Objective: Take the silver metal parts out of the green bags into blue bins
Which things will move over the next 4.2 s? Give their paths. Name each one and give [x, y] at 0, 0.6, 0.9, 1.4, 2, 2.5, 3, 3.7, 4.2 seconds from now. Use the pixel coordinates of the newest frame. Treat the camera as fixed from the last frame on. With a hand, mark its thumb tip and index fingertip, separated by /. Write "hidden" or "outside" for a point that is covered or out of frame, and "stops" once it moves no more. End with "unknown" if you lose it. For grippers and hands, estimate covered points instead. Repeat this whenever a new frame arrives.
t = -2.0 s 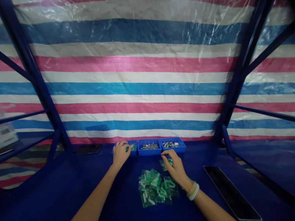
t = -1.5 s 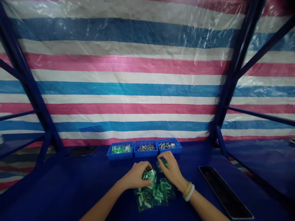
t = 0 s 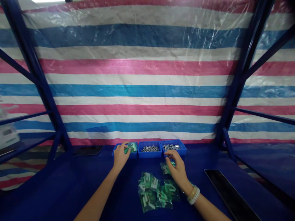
green bag of metal parts: [165, 168] [165, 168] [166, 167] [164, 162] [157, 162] [155, 157] [122, 148] hidden hidden
green bag of metal parts: hidden hidden hidden hidden hidden [165, 168] [165, 168] [165, 167] [157, 166]
left hand: [129, 148]/[129, 143] [129, 148]/[130, 145] [129, 148]/[130, 146] [145, 154]/[144, 150] [150, 166]/[155, 169] [150, 159]/[148, 159] [116, 149]/[120, 144] [131, 151]/[135, 143] [155, 164]/[154, 160]
right hand: [168, 157]/[165, 154] [171, 154]/[168, 152] [170, 162]/[169, 159] [167, 155]/[167, 154] [168, 164]/[163, 168] [163, 161]/[161, 153] [167, 156]/[164, 152] [165, 166]/[168, 163] [158, 167]/[159, 157]

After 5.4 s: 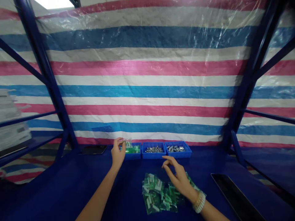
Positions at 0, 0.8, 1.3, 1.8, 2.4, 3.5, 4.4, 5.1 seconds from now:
green bag of metal parts: [149, 179] [151, 178] [151, 174] [160, 165] [161, 164] hidden hidden hidden
green bag of metal parts: [158, 185] [158, 185] [158, 185] [158, 185] [158, 185] [158, 185] [160, 163] [161, 163]
left hand: [125, 143]/[124, 139] [150, 178]/[151, 174] [150, 179]/[151, 171] [158, 168]/[157, 165] [157, 164]/[154, 166] [156, 175]/[157, 166] [158, 165]/[155, 162] [157, 164]/[155, 158]
right hand: [166, 166]/[163, 159] [168, 164]/[163, 161] [167, 164]/[163, 161] [164, 166]/[164, 167] [168, 166]/[165, 161] [169, 161]/[166, 161] [162, 166]/[163, 165] [166, 164]/[166, 159]

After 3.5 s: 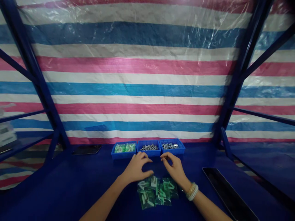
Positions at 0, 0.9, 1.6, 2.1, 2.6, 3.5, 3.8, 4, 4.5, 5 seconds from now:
green bag of metal parts: [154, 182] [154, 160] [156, 160] [128, 143] [129, 147] hidden hidden hidden hidden hidden
green bag of metal parts: [143, 185] [143, 185] [143, 185] [143, 185] [143, 185] [152, 162] [154, 161] [155, 161] stops
left hand: [151, 172]/[152, 163] [153, 162]/[150, 159] [152, 161]/[150, 155] [126, 141]/[124, 139] [125, 147]/[127, 141] [152, 160]/[149, 158] [151, 157]/[150, 155] [150, 156]/[150, 153] [149, 163]/[154, 163] [150, 161]/[151, 161]
right hand: [163, 158]/[161, 158] [157, 163]/[158, 162] [161, 160]/[161, 156] [162, 157]/[161, 155] [163, 157]/[161, 157] [157, 162]/[156, 160] [157, 164]/[158, 163] [157, 164]/[158, 162] [162, 161]/[160, 162] [163, 162]/[161, 160]

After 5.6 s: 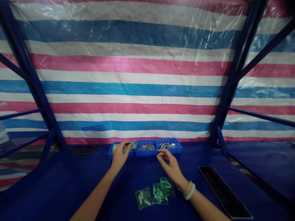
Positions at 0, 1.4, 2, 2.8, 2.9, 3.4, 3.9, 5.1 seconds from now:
green bag of metal parts: [144, 198] [146, 170] [153, 161] [155, 164] [154, 162] [116, 141] [118, 147] hidden
green bag of metal parts: [159, 195] [159, 195] [159, 195] [159, 195] [159, 195] [159, 195] [159, 195] [150, 161]
left hand: [131, 146]/[131, 145] [146, 176]/[144, 170] [151, 162]/[151, 161] [150, 166]/[152, 169] [151, 164]/[151, 160] [116, 140]/[116, 137] [116, 148]/[119, 144] [154, 164]/[146, 163]
right hand: [159, 157]/[158, 152] [161, 153]/[160, 152] [156, 161]/[156, 159] [162, 164]/[158, 165] [160, 161]/[158, 156] [161, 156]/[160, 153] [165, 152]/[164, 151] [156, 161]/[155, 158]

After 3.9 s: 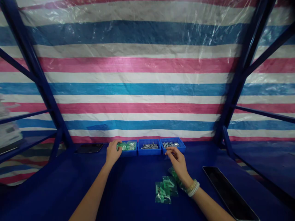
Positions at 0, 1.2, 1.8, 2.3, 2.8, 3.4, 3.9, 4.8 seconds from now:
green bag of metal parts: [162, 193] [152, 160] [156, 162] [153, 157] [131, 140] hidden hidden hidden
green bag of metal parts: [170, 185] [170, 185] [170, 185] [170, 185] [170, 185] [172, 185] [160, 178] [157, 158]
left hand: [119, 147]/[122, 143] [156, 163]/[149, 162] [149, 167]/[153, 171] [149, 156]/[148, 152] [129, 136]/[131, 136] [171, 183]/[169, 175] [159, 186]/[164, 170] [153, 158]/[152, 161]
right hand: [168, 151]/[166, 150] [158, 160]/[157, 157] [165, 163]/[160, 168] [162, 159]/[160, 152] [168, 152]/[167, 150] [172, 149]/[171, 148] [171, 150]/[169, 149] [163, 157]/[161, 158]

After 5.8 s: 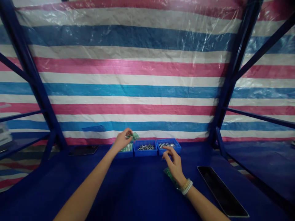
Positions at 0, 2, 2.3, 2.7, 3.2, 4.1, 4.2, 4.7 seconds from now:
green bag of metal parts: [183, 188] [183, 188] [183, 187] [173, 172] [150, 162] [152, 162] [151, 160] [134, 145]
left hand: [132, 138]/[133, 135] [130, 157]/[134, 143] [132, 157]/[134, 144] [149, 152]/[147, 139] [149, 160]/[146, 156] [146, 165]/[148, 165] [147, 163]/[146, 159] [133, 145]/[131, 143]
right hand: [165, 153]/[163, 149] [179, 174]/[181, 170] [183, 190]/[186, 181] [169, 173]/[173, 167] [152, 164]/[154, 162] [158, 164]/[156, 161] [157, 164]/[156, 156] [159, 158]/[159, 152]

